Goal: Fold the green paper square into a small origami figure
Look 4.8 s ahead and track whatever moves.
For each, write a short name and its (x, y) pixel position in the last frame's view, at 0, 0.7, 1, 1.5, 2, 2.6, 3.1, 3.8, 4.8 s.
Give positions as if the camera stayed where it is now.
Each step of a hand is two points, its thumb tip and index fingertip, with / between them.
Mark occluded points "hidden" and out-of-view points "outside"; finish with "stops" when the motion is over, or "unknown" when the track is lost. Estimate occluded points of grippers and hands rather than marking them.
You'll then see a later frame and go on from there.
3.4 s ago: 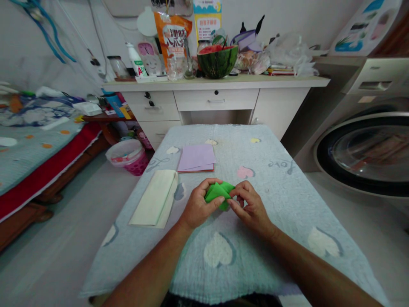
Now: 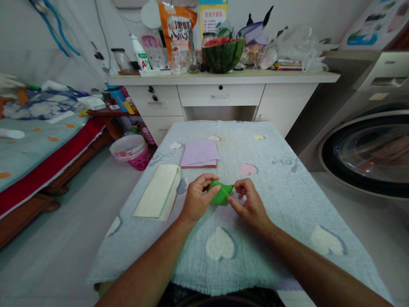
green folded paper: (221, 192) (223, 203) (224, 205) (225, 208) (221, 202) (220, 201) (223, 193) (225, 186) (223, 192)
left hand: (220, 187)/(218, 180) (224, 189)/(223, 193) (226, 190)/(224, 195) (228, 192)/(226, 197) (222, 187)/(221, 192) (220, 185)/(218, 190) (226, 195)/(220, 179) (226, 194)/(221, 183) (226, 197)/(223, 191)
right hand: (230, 197)/(233, 189) (226, 202)/(229, 204) (225, 199)/(231, 206) (225, 200)/(228, 206) (223, 206)/(227, 209) (225, 208)/(227, 208) (229, 205)/(229, 205) (230, 197)/(232, 199) (233, 197)/(231, 193)

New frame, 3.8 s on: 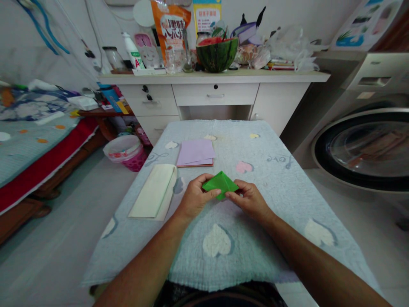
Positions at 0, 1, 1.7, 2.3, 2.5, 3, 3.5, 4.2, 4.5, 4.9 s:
left hand: (222, 191)/(217, 181) (222, 194)/(219, 189) (221, 192)/(218, 189) (218, 190)/(208, 174) (217, 190)/(207, 172) (222, 190)/(210, 170) (223, 192)/(213, 174) (221, 187)/(214, 183) stops
right hand: (225, 195)/(228, 196) (229, 194)/(227, 191) (235, 193)/(228, 185) (236, 193)/(227, 182) (236, 192)/(228, 182) (228, 192)/(231, 193) (230, 189)/(232, 191) (232, 192)/(234, 173) (233, 192)/(231, 178) (234, 191)/(233, 188)

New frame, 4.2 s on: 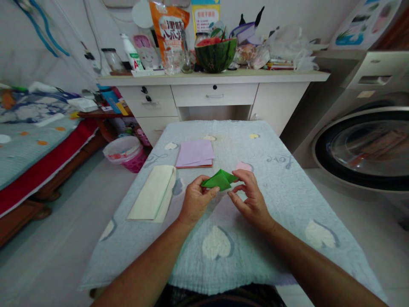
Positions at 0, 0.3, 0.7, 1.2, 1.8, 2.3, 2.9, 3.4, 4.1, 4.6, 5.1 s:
left hand: (221, 188)/(213, 184) (219, 188)/(213, 183) (220, 188)/(214, 184) (216, 193)/(215, 179) (218, 197)/(220, 194) (219, 194)/(220, 193) (219, 193)/(219, 190) (216, 188)/(214, 182) (215, 186)/(214, 181) (215, 188)/(215, 182) (217, 192)/(216, 185)
right hand: (231, 193)/(233, 174) (233, 193)/(230, 179) (233, 192)/(232, 189) (233, 193)/(228, 191) (232, 195)/(226, 193) (231, 194)/(226, 193) (234, 192)/(233, 178) (236, 191)/(229, 181) (235, 191)/(228, 179) stops

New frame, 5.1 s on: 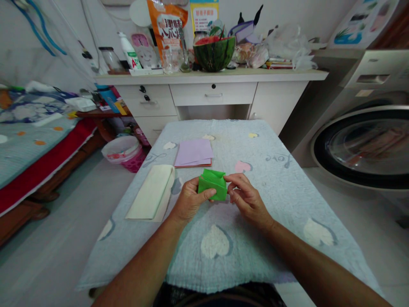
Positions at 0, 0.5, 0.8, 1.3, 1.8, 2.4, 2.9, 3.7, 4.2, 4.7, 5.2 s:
green folded paper: (213, 184) (214, 185) (213, 185) (211, 184) (211, 185) (212, 186) (212, 186) (213, 185) (217, 187) (219, 190) (220, 192)
left hand: (216, 191)/(215, 184) (217, 194)/(216, 183) (216, 193)/(216, 184) (214, 189)/(214, 182) (214, 190)/(213, 181) (215, 192)/(214, 185) (217, 196)/(217, 193) (217, 196)/(214, 184) (219, 200)/(220, 197) (221, 203)/(222, 201) (220, 206)/(224, 203)
right hand: (231, 191)/(224, 179) (231, 192)/(222, 181) (231, 191)/(224, 179) (232, 193)/(224, 179) (232, 195)/(223, 181) (231, 196)/(222, 181) (229, 197)/(220, 185) (229, 199)/(220, 197) (233, 189)/(229, 185) (227, 191)/(223, 198) (228, 191)/(227, 197)

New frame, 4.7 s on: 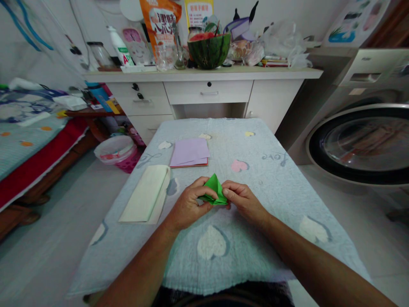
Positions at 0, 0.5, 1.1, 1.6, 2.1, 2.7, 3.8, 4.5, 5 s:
green folded paper: (215, 190) (216, 192) (220, 196) (221, 201) (220, 197) (213, 192) (212, 194) (208, 193) (210, 196)
left hand: (217, 204)/(218, 202) (217, 207)/(220, 203) (218, 207)/(222, 208) (220, 209)/(223, 209) (220, 206)/(224, 207) (212, 198)/(218, 196) (212, 193)/(213, 192) (214, 194)/(207, 175) (216, 195)/(214, 194)
right hand: (223, 191)/(220, 199) (224, 191)/(223, 197) (223, 191)/(221, 194) (223, 192)/(222, 195) (224, 187)/(223, 193) (224, 200)/(217, 194) (222, 197)/(220, 188) (221, 195)/(223, 199) (220, 197)/(217, 200)

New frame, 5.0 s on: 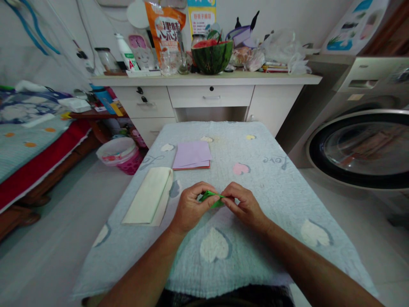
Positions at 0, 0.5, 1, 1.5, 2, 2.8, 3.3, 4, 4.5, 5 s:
green folded paper: (213, 199) (218, 199) (219, 200) (213, 201) (214, 199) (220, 202) (222, 191) (223, 191) (225, 188) (220, 187)
left hand: (219, 197)/(216, 197) (215, 196)/(215, 196) (220, 196)/(219, 199) (211, 191)/(211, 195) (207, 187)/(207, 191) (215, 190)/(216, 179) (220, 193)/(223, 184) (216, 187)/(218, 193) (226, 196)/(222, 189) (221, 191)/(220, 184)
right hand: (223, 200)/(220, 202) (223, 201)/(220, 200) (223, 200)/(220, 201) (224, 198)/(224, 204) (230, 192)/(230, 201) (226, 195)/(223, 195) (224, 192)/(218, 192) (224, 194)/(226, 190) (228, 189)/(231, 190) (233, 187)/(236, 179)

